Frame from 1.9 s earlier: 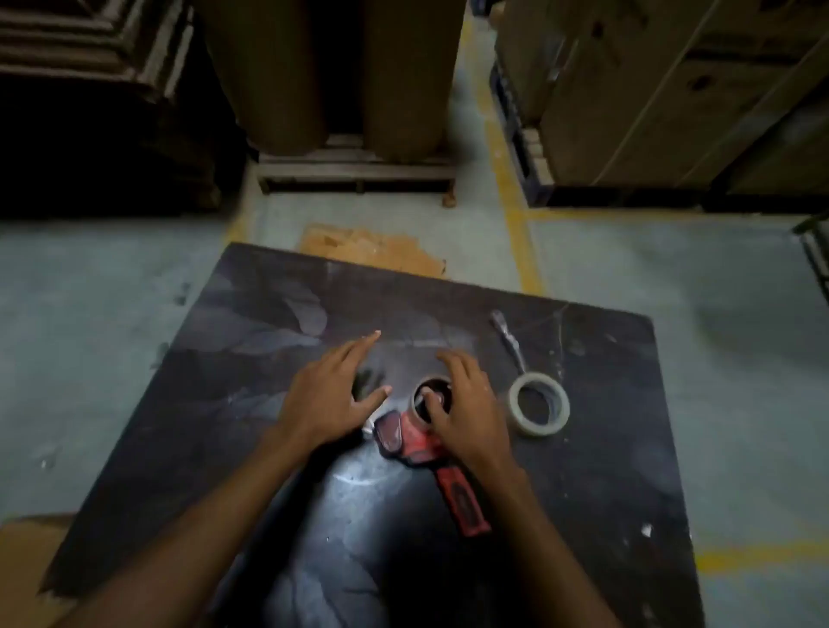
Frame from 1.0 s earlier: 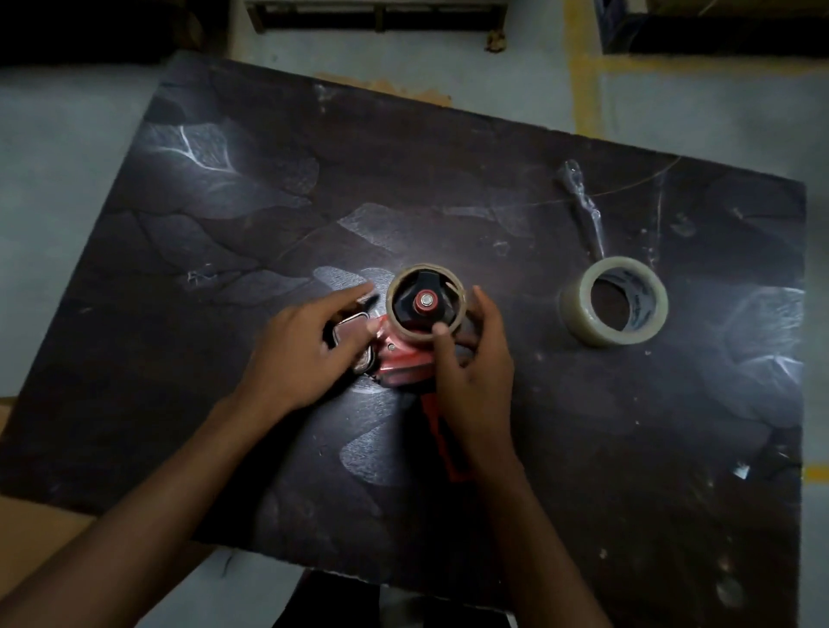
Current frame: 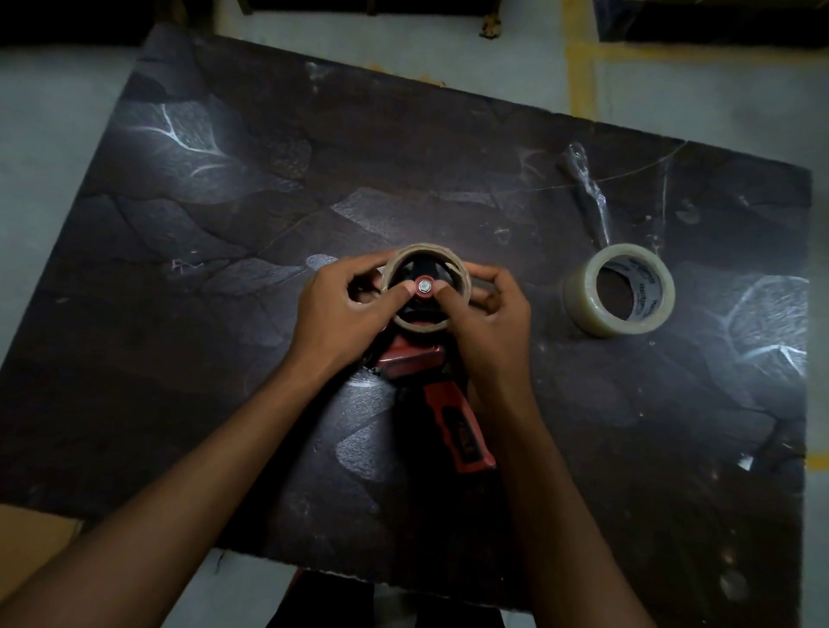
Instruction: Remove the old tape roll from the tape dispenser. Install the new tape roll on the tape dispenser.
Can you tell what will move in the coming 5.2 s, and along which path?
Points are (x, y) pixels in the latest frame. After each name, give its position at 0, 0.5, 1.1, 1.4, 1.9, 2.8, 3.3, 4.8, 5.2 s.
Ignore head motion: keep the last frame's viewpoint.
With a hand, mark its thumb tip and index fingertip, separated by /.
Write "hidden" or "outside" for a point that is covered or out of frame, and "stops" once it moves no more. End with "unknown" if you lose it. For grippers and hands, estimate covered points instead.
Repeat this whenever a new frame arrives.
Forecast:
red and black tape dispenser: (412, 355) (415, 352) (426, 354) (426, 355) (432, 354) (435, 350) (434, 346) (415, 348) (408, 351)
nearly empty tape roll: (425, 287) (447, 268) (536, 361) (561, 392) (596, 409) stops
full clear tape roll: (622, 290) (622, 290) (622, 290) (622, 290) (622, 290) (585, 282) (509, 258) (436, 276) (428, 279)
left hand: (409, 282)/(406, 251) (364, 253)/(399, 265) (404, 300)/(407, 266) (405, 299)/(409, 264) (404, 299)/(410, 265) (405, 299)/(411, 265) (407, 289)/(411, 262) (356, 292)/(377, 286) (384, 271)/(392, 234)
right hand: (435, 286)/(456, 271) (461, 267)/(482, 249) (523, 351)/(557, 320) (517, 392)/(549, 357) (581, 330)/(657, 285) (540, 302)/(620, 236) (474, 297)/(534, 213) (470, 287)/(471, 237) (465, 286)/(454, 237)

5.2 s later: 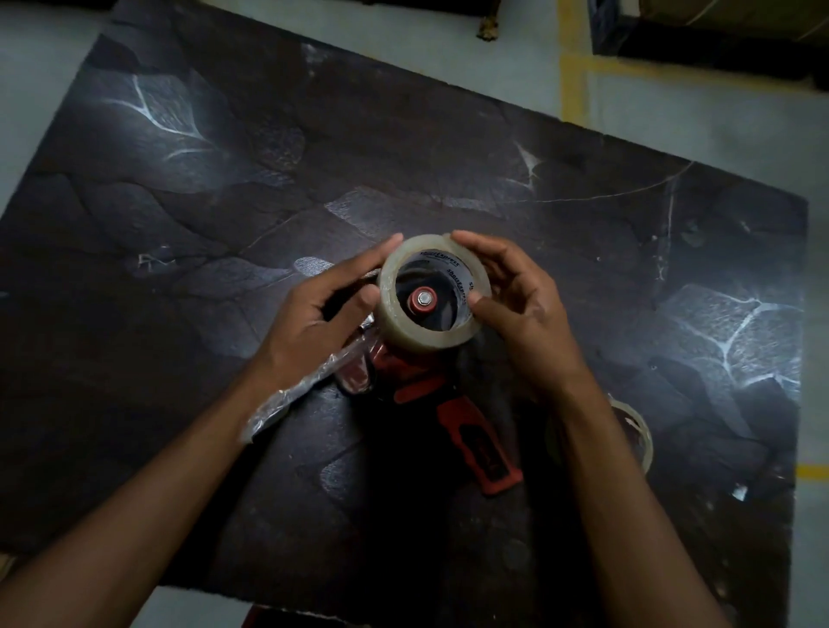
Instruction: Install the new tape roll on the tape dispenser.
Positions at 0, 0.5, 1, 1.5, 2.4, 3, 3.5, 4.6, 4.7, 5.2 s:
red and black tape dispenser: (416, 381) (420, 387) (371, 368) (371, 369) (380, 376) (371, 391) (382, 393) (386, 361) stops
full clear tape roll: (431, 293) (427, 303) (389, 284) (390, 288) (388, 291) (391, 305) (393, 305) (421, 285) stops
left hand: (387, 284)/(394, 242) (387, 310)/(398, 251) (357, 294)/(367, 232) (357, 298)/(367, 230) (334, 370)/(324, 296) (323, 385)/(281, 342) (331, 413)/(309, 415) (359, 396)/(366, 359) (353, 383)/(362, 349) (332, 379)/(319, 380)
right hand: (471, 302)/(461, 249) (450, 328)/(446, 249) (407, 312)/(421, 236) (423, 292)/(413, 234) (417, 292)/(397, 233) (421, 311)/(413, 251) (420, 314)/(418, 255) (437, 300)/(444, 234) (434, 301)/(441, 232) (436, 303)/(430, 228)

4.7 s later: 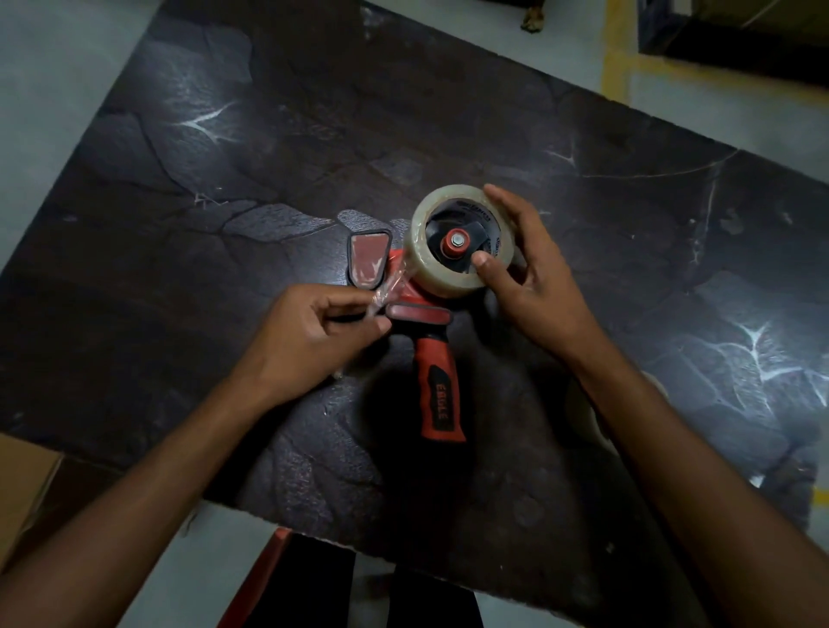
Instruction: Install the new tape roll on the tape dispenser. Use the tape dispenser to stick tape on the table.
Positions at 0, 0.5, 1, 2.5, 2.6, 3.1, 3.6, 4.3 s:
red and black tape dispenser: (420, 309) (421, 313) (405, 318) (396, 305) (393, 307) (389, 313) (381, 307) (394, 320)
full clear tape roll: (460, 238) (456, 241) (450, 251) (440, 248) (438, 254) (431, 253) (431, 258) (448, 252)
left hand: (392, 319)/(403, 290) (369, 320)/(357, 319) (334, 313)/(336, 324) (419, 223)/(426, 151) (388, 245)/(386, 167) (328, 314)/(314, 268) (329, 295)/(325, 287) (287, 312)/(307, 251)
right hand: (473, 253)/(485, 189) (473, 257)/(474, 184) (452, 287)/(463, 204) (435, 260)/(471, 192) (429, 279)/(482, 204) (371, 361)/(392, 366) (352, 337)/(365, 357) (358, 348)/(374, 369)

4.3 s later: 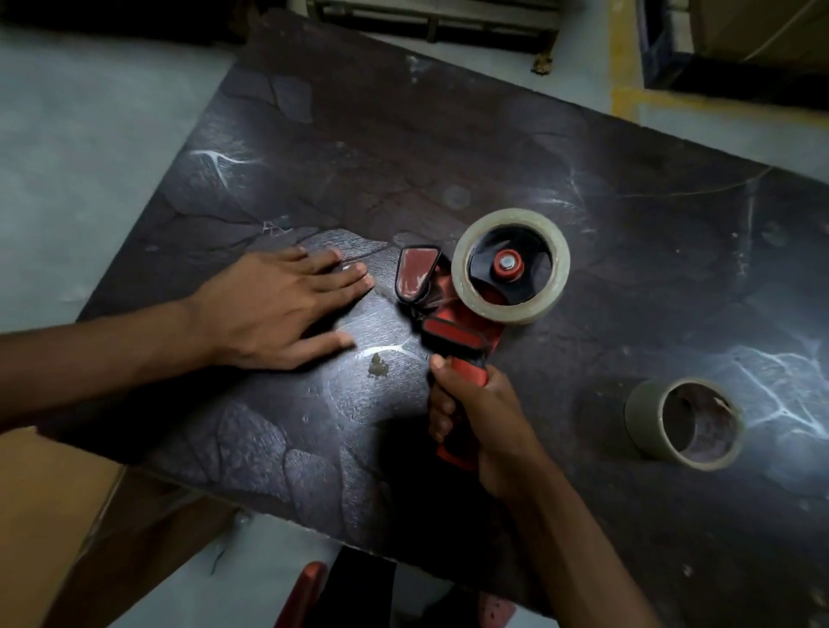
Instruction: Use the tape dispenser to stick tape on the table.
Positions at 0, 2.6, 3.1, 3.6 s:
red and black tape dispenser: (457, 333) outside outside outside
full clear tape roll: (510, 265) outside outside outside
right hand: (422, 361)/(440, 380) outside outside outside

